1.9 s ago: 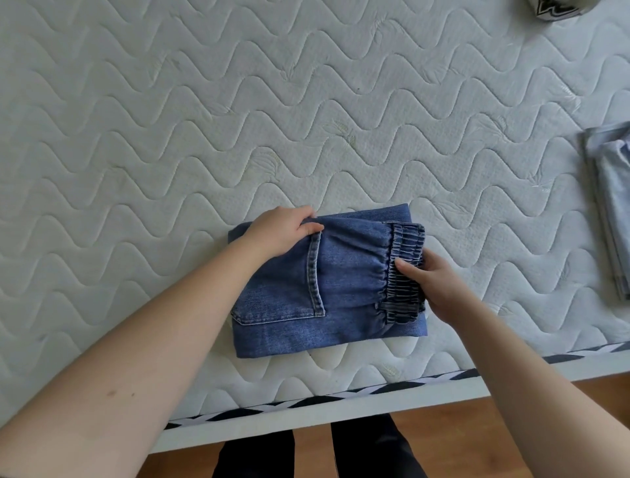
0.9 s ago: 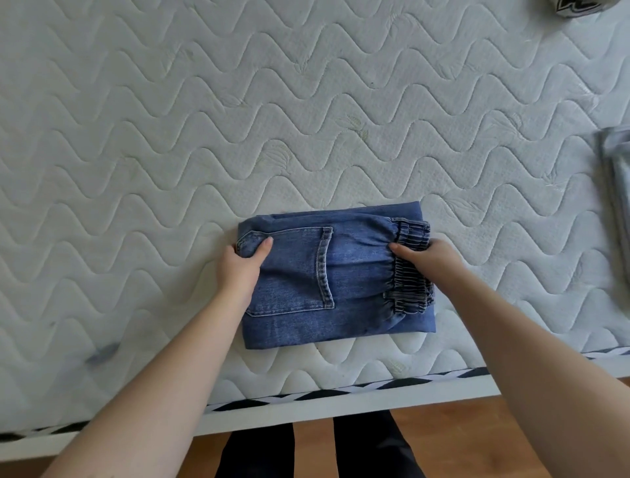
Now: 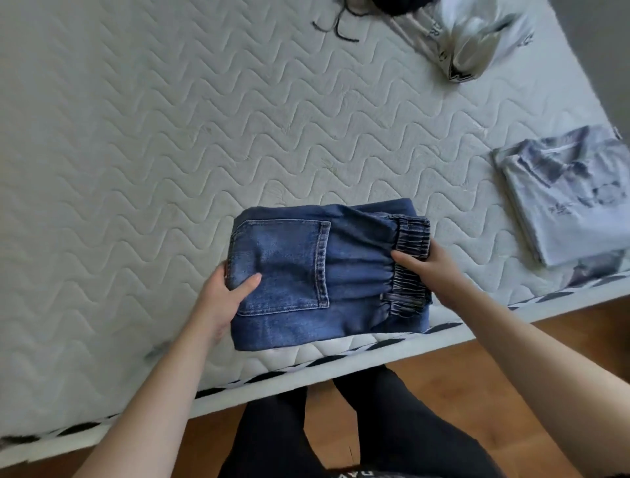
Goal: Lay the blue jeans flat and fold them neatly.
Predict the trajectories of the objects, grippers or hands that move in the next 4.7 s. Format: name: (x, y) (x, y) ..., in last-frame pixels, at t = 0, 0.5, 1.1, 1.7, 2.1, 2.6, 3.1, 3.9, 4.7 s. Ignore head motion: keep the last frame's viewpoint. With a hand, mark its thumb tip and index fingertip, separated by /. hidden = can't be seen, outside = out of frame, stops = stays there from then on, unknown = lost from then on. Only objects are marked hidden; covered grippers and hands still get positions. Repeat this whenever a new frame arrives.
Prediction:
blue jeans: (330, 274) (414, 317) outside outside outside outside outside outside outside
left hand: (263, 274)/(249, 261) (298, 310)/(280, 276) (329, 473)/(322, 427) outside outside outside outside outside outside
right hand: (391, 255)/(398, 243) (535, 293)/(518, 266) outside outside outside outside outside outside outside

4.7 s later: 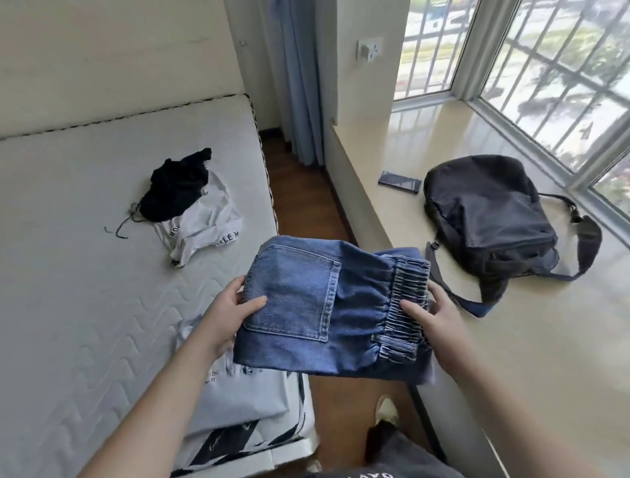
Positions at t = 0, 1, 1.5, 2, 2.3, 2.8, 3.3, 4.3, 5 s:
blue jeans: (336, 309) (273, 240) (241, 240) (232, 257) (229, 263) (230, 266) (229, 274) (229, 267) (229, 266)
left hand: (266, 301)/(263, 279) (219, 263)/(210, 251) (204, 266)/(194, 256) (193, 278)/(186, 271) (193, 279)/(185, 274) (199, 296)/(194, 296) (194, 305)/(185, 305) (229, 253)/(228, 245) (226, 248)/(226, 252)
right hand: (400, 304)/(407, 282) (317, 223)/(317, 211) (280, 231)/(278, 224) (268, 250)/(266, 242) (265, 258)/(267, 252) (256, 271)/(274, 270) (261, 272)/(277, 268) (253, 256)/(252, 249) (252, 247)/(255, 252)

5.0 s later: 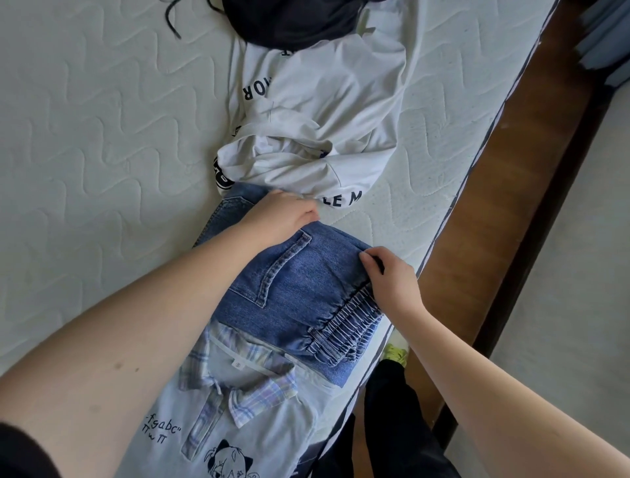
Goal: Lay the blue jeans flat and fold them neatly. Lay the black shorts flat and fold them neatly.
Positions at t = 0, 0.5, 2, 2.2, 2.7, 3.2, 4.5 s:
left hand: (316, 212)/(313, 214) (292, 233)/(306, 221) (442, 332)/(415, 237) outside/(601, 173) unknown
right hand: (364, 253)/(362, 262) (370, 263)/(366, 249) outside outside outside unknown

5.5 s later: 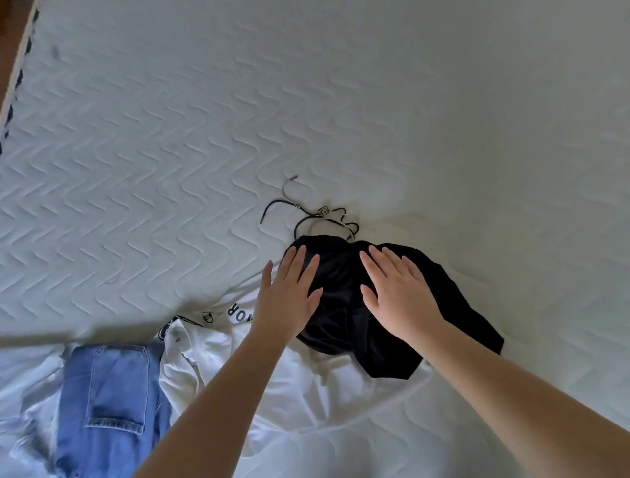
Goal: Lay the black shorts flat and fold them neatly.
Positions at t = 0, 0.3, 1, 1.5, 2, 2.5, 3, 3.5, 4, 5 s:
black drawstring shorts: (364, 310) (364, 310) (376, 321) (409, 364) outside outside outside hidden hidden hidden
left hand: (317, 287)/(311, 255) (311, 255)/(305, 234) (317, 316)/(322, 295) (364, 404)/(361, 367) outside outside unknown
right hand: (366, 285)/(369, 254) (353, 249)/(354, 227) (372, 294)/(365, 276) (426, 371)/(412, 326) outside/(502, 469) outside (479, 459)/(496, 454) outside unknown

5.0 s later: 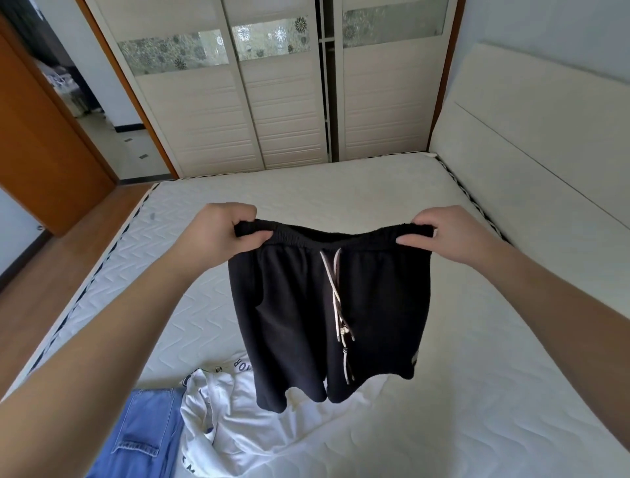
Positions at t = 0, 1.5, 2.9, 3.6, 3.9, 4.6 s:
black drawstring shorts: (330, 307) (351, 286) (363, 278) (349, 278) (349, 273) (353, 298)
left hand: (267, 234)/(235, 234) (271, 225)/(255, 220) (295, 193)/(309, 202) (330, 224)/(338, 222) (366, 252)/(345, 207) (323, 231)/(330, 212)
right hand: (398, 239)/(422, 241) (434, 199)/(442, 200) (420, 190)/(405, 198) (372, 228)/(343, 214) (385, 220)/(349, 211) (382, 246)/(377, 225)

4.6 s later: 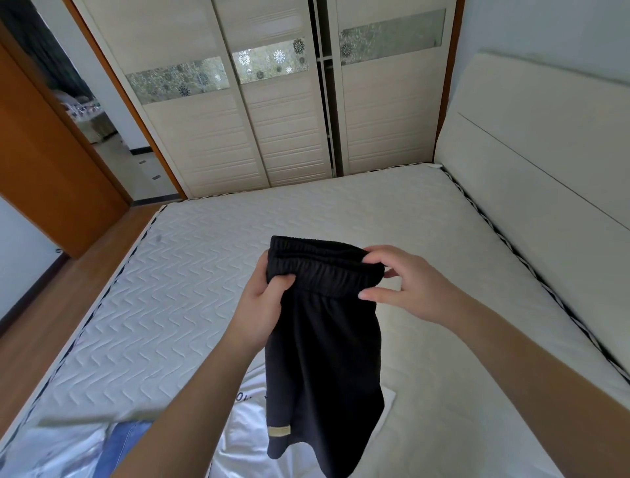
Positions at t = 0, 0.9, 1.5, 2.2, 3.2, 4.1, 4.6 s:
black drawstring shorts: (325, 350) (372, 333) (371, 379) (396, 442) (595, 420) (581, 422) (617, 440)
left hand: (291, 277)/(300, 254) (294, 298)/(297, 288) (354, 322)/(353, 292) (391, 342)/(401, 311) (475, 366)/(479, 344) (472, 363)/(465, 343) (500, 411)/(479, 390)
right hand: (358, 290)/(353, 266) (371, 274)/(382, 257) (360, 311)/(365, 286) (498, 438)/(476, 442) outside outside outside

